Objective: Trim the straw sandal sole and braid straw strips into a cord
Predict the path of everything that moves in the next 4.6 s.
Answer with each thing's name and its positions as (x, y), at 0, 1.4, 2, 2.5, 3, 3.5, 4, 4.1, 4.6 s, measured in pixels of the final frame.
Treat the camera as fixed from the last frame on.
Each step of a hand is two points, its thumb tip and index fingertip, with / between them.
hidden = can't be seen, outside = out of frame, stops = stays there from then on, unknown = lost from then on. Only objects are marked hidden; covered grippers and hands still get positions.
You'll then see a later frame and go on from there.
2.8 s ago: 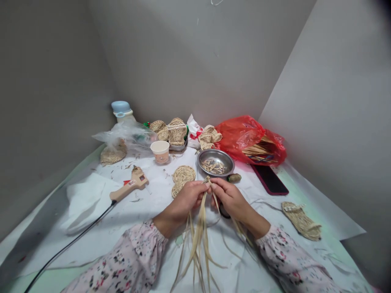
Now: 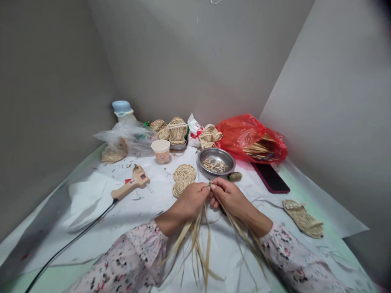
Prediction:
partly braided bundle of straw strips: (206, 210) (212, 209) (227, 204) (223, 200) (221, 207) (224, 211) (220, 209) (219, 209) (215, 208)
left hand: (210, 189)/(212, 203) (213, 186)/(214, 191) (218, 198)/(219, 196) (204, 170)/(205, 175) (220, 189)/(216, 197) (220, 186)/(216, 201) (217, 186)/(210, 198) (217, 186)/(210, 198) (212, 187)/(205, 198)
right hand: (210, 185)/(210, 191) (216, 181)/(215, 184) (220, 175)/(219, 180) (223, 172)/(226, 179) (216, 182)/(218, 185) (213, 187)/(214, 189) (213, 186)/(208, 183) (214, 186)/(208, 182) (215, 186)/(213, 192)

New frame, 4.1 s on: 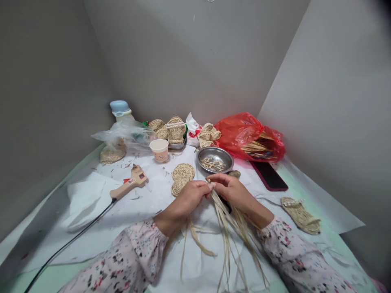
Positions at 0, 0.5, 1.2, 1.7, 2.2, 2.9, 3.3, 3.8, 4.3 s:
partly braided bundle of straw strips: (218, 208) (213, 206) (203, 208) (207, 208) (212, 209) (209, 207) stops
left hand: (215, 185)/(208, 197) (210, 186)/(203, 196) (209, 184)/(202, 195) (214, 184)/(210, 196) (219, 188)/(216, 198) (215, 186)/(212, 195) (215, 187)/(212, 194) (212, 189)/(214, 200) (210, 187)/(210, 199)
right hand: (212, 185)/(207, 181) (213, 185)/(211, 190) (210, 199)/(208, 197) (217, 183)/(218, 191) (214, 179)/(218, 186) (212, 181)/(212, 193) (214, 177)/(207, 185) (208, 186)/(207, 195) (213, 184)/(210, 189)

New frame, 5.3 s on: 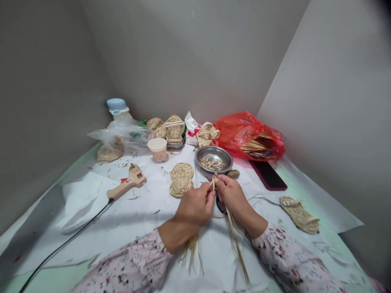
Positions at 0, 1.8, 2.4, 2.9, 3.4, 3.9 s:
partly braided bundle of straw strips: (214, 203) (215, 207) (213, 207) (210, 207) (201, 208) (207, 206)
left hand: (212, 194)/(213, 199) (212, 184)/(210, 192) (210, 181)/(205, 194) (205, 181)/(201, 193) (209, 180)/(200, 191) (215, 183)/(211, 196)

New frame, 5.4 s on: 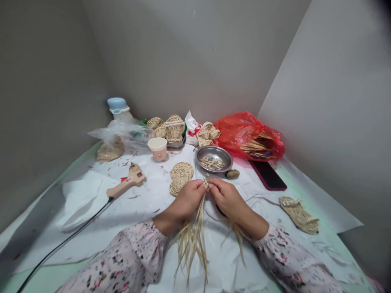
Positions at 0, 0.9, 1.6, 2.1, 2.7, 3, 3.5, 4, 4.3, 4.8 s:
partly braided bundle of straw strips: (202, 206) (203, 209) (211, 206) (219, 201) (216, 201) (216, 206) (219, 208) (219, 206) (219, 207) (213, 205)
left hand: (210, 187)/(208, 194) (208, 188)/(207, 197) (211, 187)/(209, 196) (218, 200)/(216, 204) (203, 176)/(202, 181) (212, 181)/(211, 191) (219, 188)/(215, 200) (216, 184)/(213, 197) (215, 184)/(210, 197) (208, 184)/(205, 196)
right hand: (211, 186)/(207, 193) (211, 187)/(207, 190) (214, 183)/(212, 188) (217, 179)/(216, 183) (212, 179)/(215, 186) (209, 183)/(213, 190) (210, 186)/(213, 190) (210, 185)/(213, 190) (211, 185)/(212, 190) (210, 183)/(206, 188)

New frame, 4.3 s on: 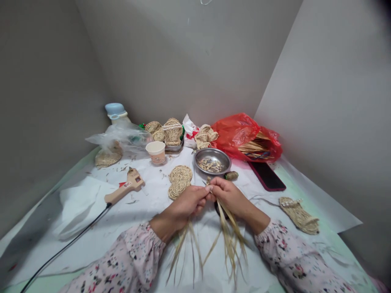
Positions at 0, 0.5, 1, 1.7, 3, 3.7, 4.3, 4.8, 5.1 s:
partly braided bundle of straw strips: (218, 210) (212, 208) (206, 205) (198, 203) (211, 207) (207, 209) stops
left hand: (213, 186)/(209, 200) (206, 187)/(203, 199) (203, 185)/(201, 196) (203, 182)/(202, 192) (215, 187)/(211, 199) (208, 190)/(207, 197) (208, 191)/(208, 198) (206, 191)/(206, 197) (204, 192)/(202, 197)
right hand: (209, 187)/(211, 193) (209, 186)/(204, 190) (205, 188)/(206, 198) (202, 200)/(200, 201) (211, 181)/(209, 191) (205, 187)/(206, 191) stops

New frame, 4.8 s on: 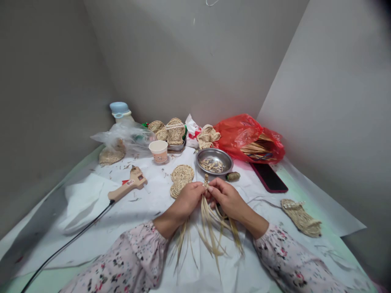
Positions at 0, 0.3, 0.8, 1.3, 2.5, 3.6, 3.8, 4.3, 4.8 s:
partly braided bundle of straw strips: (207, 208) (207, 208) (206, 208) (207, 208) (217, 202) (223, 192) (220, 197) (217, 210) (213, 210)
left hand: (208, 190)/(207, 196) (206, 191)/(203, 196) (207, 191)/(204, 198) (207, 189)/(206, 197) (216, 194)/(221, 193) (206, 180)/(209, 196) (198, 174)/(200, 188) (211, 185)/(211, 195) (207, 181)/(211, 200)
right hand: (209, 187)/(209, 191) (208, 189)/(209, 191) (210, 190)/(207, 191) (213, 188)/(210, 191) (217, 180)/(217, 182) (229, 170)/(229, 179) (220, 176)/(221, 186) (209, 188)/(212, 194) (208, 190)/(209, 196)

